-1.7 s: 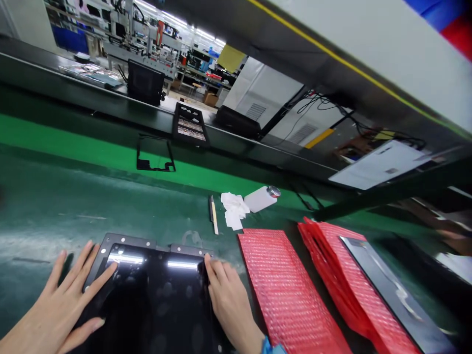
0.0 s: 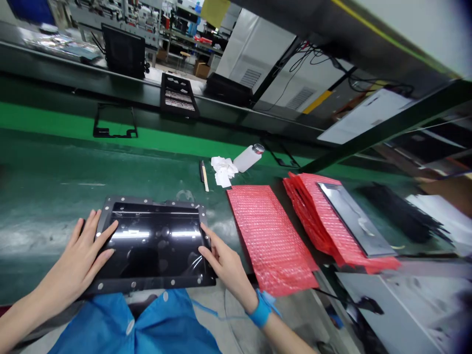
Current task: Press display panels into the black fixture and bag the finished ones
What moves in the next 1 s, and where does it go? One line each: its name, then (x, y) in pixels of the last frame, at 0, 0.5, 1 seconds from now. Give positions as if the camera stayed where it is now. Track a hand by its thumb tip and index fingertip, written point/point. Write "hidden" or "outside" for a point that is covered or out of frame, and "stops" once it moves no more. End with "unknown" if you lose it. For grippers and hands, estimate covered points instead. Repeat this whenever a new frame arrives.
left hand: (109, 250)/(116, 222) (97, 273)/(114, 225) (114, 258)/(117, 221)

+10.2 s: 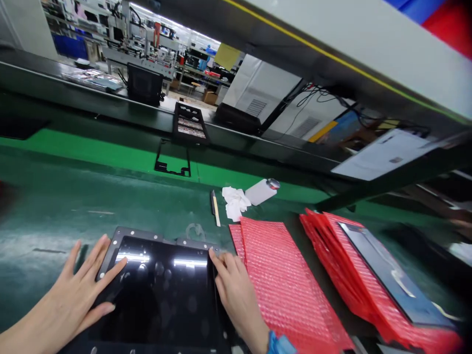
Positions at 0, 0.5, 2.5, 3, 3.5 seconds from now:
glossy black display panel: (159, 293) (161, 292) (159, 293) (162, 276) (160, 291)
right hand: (223, 271)/(208, 248) (217, 270)/(202, 247) (205, 247)/(210, 245) (212, 255)/(214, 242) (222, 242)/(219, 246)

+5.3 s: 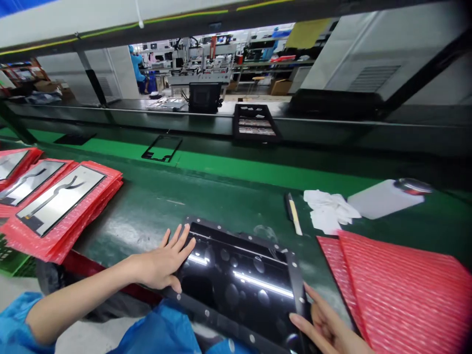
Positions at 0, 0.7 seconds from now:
left hand: (178, 283)/(198, 237) (190, 269)/(187, 237)

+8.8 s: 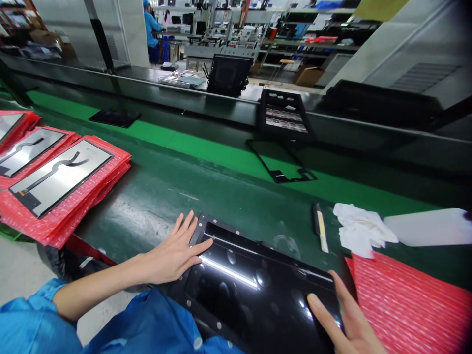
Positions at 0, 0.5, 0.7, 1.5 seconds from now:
glossy black display panel: (258, 295) (264, 297) (262, 298) (245, 293)
left hand: (196, 256)/(215, 240) (198, 282)/(213, 239) (196, 278)/(213, 240) (198, 262)/(214, 241)
right hand: (314, 298)/(334, 273) (309, 289)/(331, 276) (313, 294)/(324, 278) (322, 297)/(302, 266)

